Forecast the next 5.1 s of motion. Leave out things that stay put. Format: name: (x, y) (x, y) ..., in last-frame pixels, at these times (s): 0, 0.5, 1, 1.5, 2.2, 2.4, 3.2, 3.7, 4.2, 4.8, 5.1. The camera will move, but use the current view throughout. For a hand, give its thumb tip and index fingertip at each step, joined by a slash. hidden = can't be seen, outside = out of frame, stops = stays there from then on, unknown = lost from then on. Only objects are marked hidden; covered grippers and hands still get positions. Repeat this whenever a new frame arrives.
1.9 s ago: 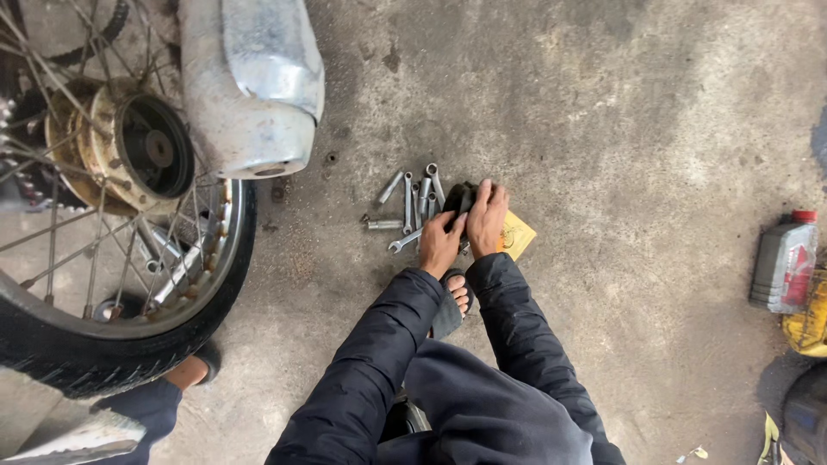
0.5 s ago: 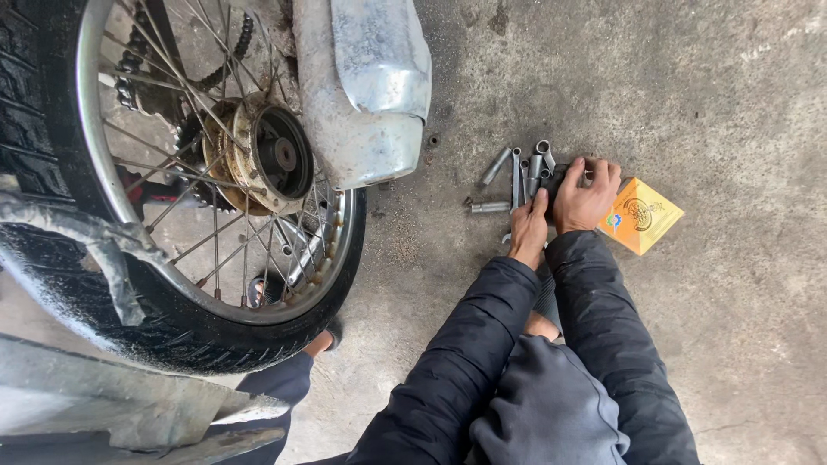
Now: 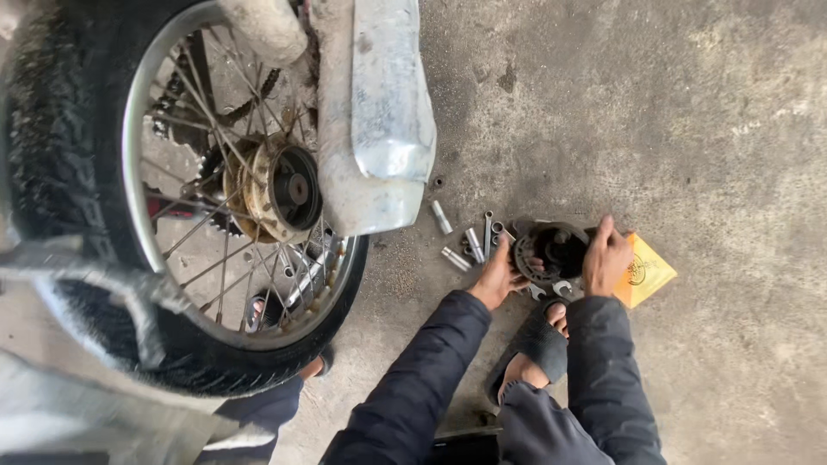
round black brake backing plate: (561, 249) (572, 251) (653, 277) (581, 220) stops
dark worn brake shoe pair: (530, 258) (519, 266) (536, 130) (567, 128) stops
yellow-orange cardboard box: (642, 270) (642, 270) (642, 270) (642, 270) (597, 298) (597, 283) (564, 278) (583, 335) (694, 300) (623, 297) (623, 297)
silver curved brake shoe: hidden hidden hidden hidden hidden hidden hidden hidden (504, 306) (504, 295) (461, 300)
left hand: (501, 232)/(532, 249) (489, 246)/(517, 257) (569, 165)/(542, 154) (492, 296)/(476, 283) (583, 315)/(584, 292) (572, 336)/(579, 305) (529, 304)/(537, 302) (480, 270)/(523, 260) (500, 284)/(501, 281) (509, 303)/(498, 305) (479, 305)/(471, 303)
right hand: (609, 219)/(591, 246) (595, 255)/(595, 261) (664, 293)/(660, 298) (596, 226)/(621, 225) (574, 318)/(627, 275) (600, 290)/(588, 270) (627, 298)/(586, 259) (537, 393)/(649, 312) (637, 319)/(763, 285) (510, 310)/(513, 287) (499, 315)/(505, 281)

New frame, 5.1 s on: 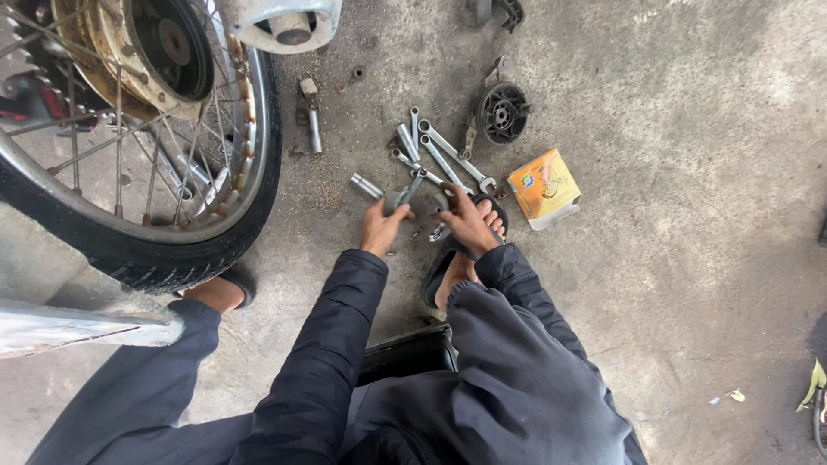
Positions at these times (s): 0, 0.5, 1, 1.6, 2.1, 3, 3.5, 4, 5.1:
silver curved brake shoe: (392, 204) (353, 229) (380, 216) (402, 216) (397, 214) (409, 206) (396, 202) (410, 210) (340, 212)
silver curved brake shoe: (445, 220) (444, 191) (444, 191) (444, 191) (444, 191) (449, 205) (426, 198) (437, 196) (359, 200)
left hand: (410, 207)/(401, 208) (348, 212)/(355, 212) (376, 203)/(378, 192) (406, 215)/(404, 189) (415, 231)/(401, 202) (424, 225)/(410, 202) (415, 211)/(392, 191) (429, 225)/(409, 202) (345, 219)/(332, 190)
right hand: (430, 216)/(435, 182) (416, 244)/(411, 235) (419, 227)/(411, 219) (426, 227)/(424, 225) (418, 228)/(418, 226) (444, 208)/(457, 189) (451, 226)/(441, 195) (442, 194)/(438, 175) (387, 253)/(386, 247)

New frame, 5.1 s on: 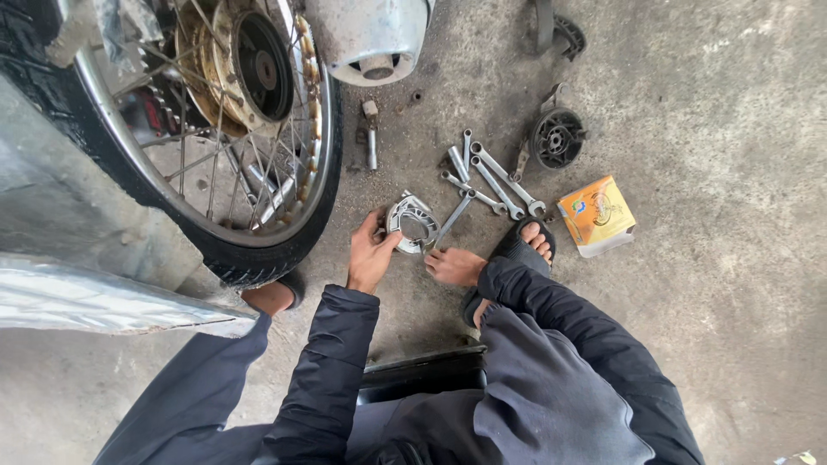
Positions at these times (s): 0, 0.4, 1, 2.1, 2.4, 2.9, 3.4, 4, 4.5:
silver curved brake shoe: (395, 225) (426, 232) (437, 243) (444, 243) (428, 223) (431, 219) (439, 217) (503, 194) (514, 175)
silver curved brake shoe: (419, 216) (444, 242) (458, 253) (460, 249) (453, 224) (455, 220) (462, 220) (518, 192) (531, 171)
left hand: (400, 232)/(390, 204) (429, 237)/(421, 203) (440, 248)/(444, 215) (463, 238)/(459, 228) (436, 210)/(434, 210) (441, 206)/(437, 207) (449, 203)/(442, 209) (497, 182)/(503, 167) (516, 167)/(518, 152)
right hand: (434, 268)/(433, 262) (450, 224)/(448, 214) (462, 229)/(472, 219) (452, 203)/(443, 215) (462, 191)/(450, 202) (464, 193)/(454, 199) (471, 190)/(459, 200) (502, 212)/(519, 172) (520, 209)/(528, 185)

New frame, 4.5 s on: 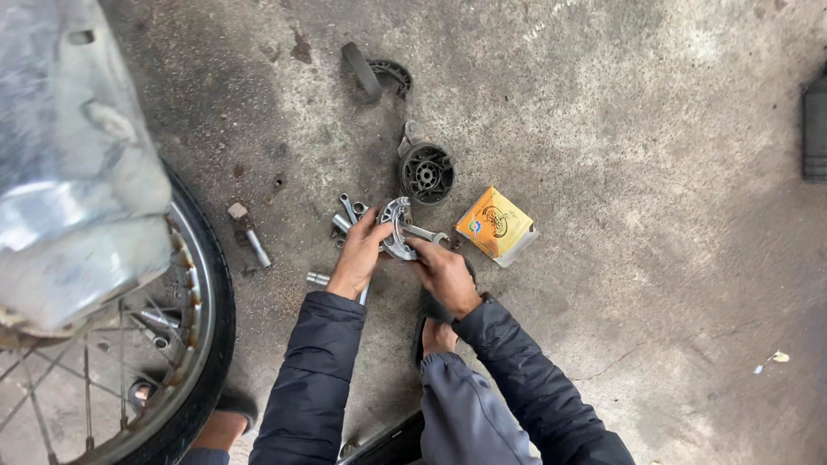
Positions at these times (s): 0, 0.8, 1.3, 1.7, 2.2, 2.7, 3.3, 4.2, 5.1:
round black brake backing plate: (426, 174) (428, 177) (429, 207) (433, 207) (395, 248) (394, 263) (395, 267) (407, 271) (414, 275)
silver curved brake shoe: (392, 231) (334, 232) (350, 294) (351, 288) hidden hidden hidden hidden hidden
silver curved brake shoe: (401, 227) (348, 229) (360, 297) (360, 294) hidden hidden hidden hidden hidden
left hand: (391, 222)/(389, 203) (339, 239)/(328, 235) (357, 300)/(337, 292) (351, 292)/(322, 289) (389, 235)/(380, 230) (383, 251)/(376, 250) (387, 259)/(376, 262) (401, 261)/(384, 268) (402, 264)/(389, 279)
right hand: (410, 263)/(405, 239) (413, 226)/(423, 223) (458, 210)/(465, 206) (451, 208)/(458, 200) (425, 257)/(432, 232) (422, 240)/(407, 244) (414, 237)/(406, 261) (416, 241)/(413, 257) (419, 250)/(416, 256)

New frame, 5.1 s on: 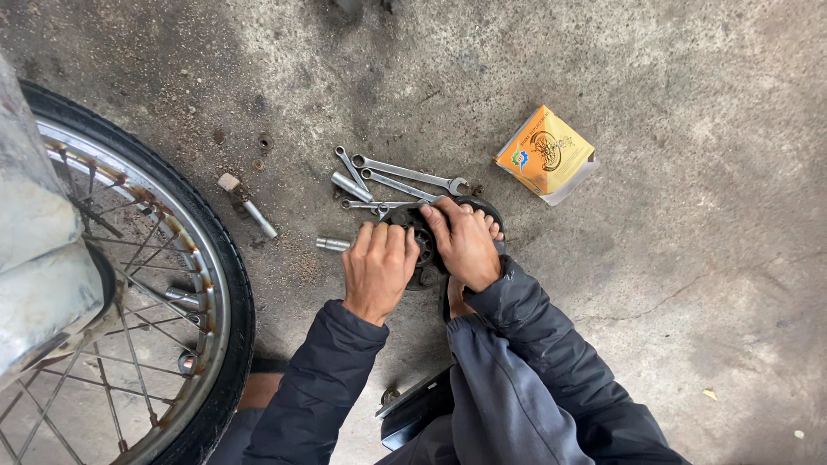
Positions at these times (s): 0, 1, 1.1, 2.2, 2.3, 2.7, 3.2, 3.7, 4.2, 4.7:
round black brake backing plate: (424, 245) (484, 226) (466, 231) (439, 224) (436, 227) (438, 221) (447, 226) (456, 228) (496, 212) (477, 223)
left hand: (411, 229)/(397, 249) (477, 234)/(460, 209) (472, 228)/(452, 218) (449, 235)/(445, 246) (451, 232)/(447, 242) (440, 220)/(447, 249) (432, 227)/(444, 249) (436, 258)/(435, 285) (475, 212)/(448, 190) (457, 212)/(448, 212)
right hand: (429, 209)/(429, 214) (507, 203)/(511, 202) (487, 214)/(493, 209) (458, 241)/(440, 198) (458, 248)/(439, 200) (460, 240)/(450, 199) (453, 238)/(462, 199) (487, 209)/(483, 211) (526, 197)/(513, 196) (504, 205)/(496, 212)

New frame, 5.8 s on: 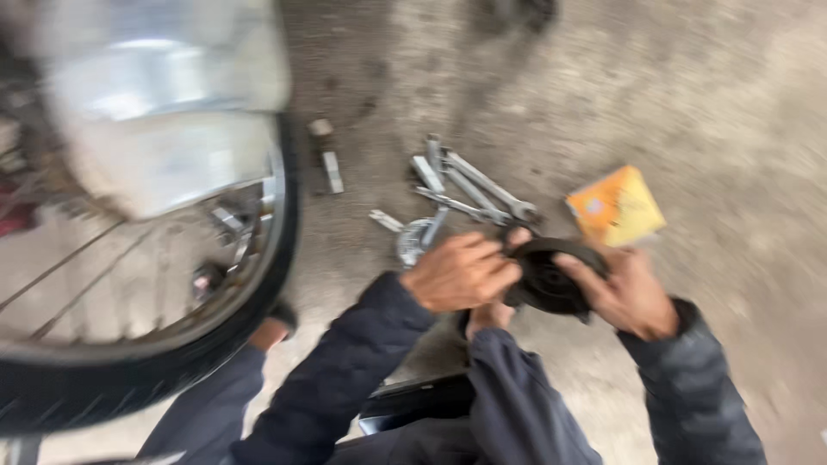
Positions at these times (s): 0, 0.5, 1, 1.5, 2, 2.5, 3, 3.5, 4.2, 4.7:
round black brake backing plate: (556, 275) (541, 272) (514, 258) (468, 216) (506, 248) (504, 266) (507, 235) (507, 248) (516, 273) (475, 264)
left hand: (508, 268)/(503, 276) (491, 276)/(482, 285) (483, 268)/(476, 263) (445, 237)/(443, 227) (449, 254)/(446, 247) (453, 282)/(455, 273) (480, 256)/(471, 271) (483, 254)/(485, 278) (454, 297)/(456, 292) (459, 298)/(451, 293)
right hand: (564, 264)/(562, 259) (550, 280)/(542, 252) (520, 269)/(528, 237) (469, 201)/(487, 191) (516, 209)/(509, 203) (508, 257)/(508, 236) (508, 240)/(519, 215) (511, 250)/(524, 221) (526, 274)/(523, 249) (485, 266)/(482, 242)

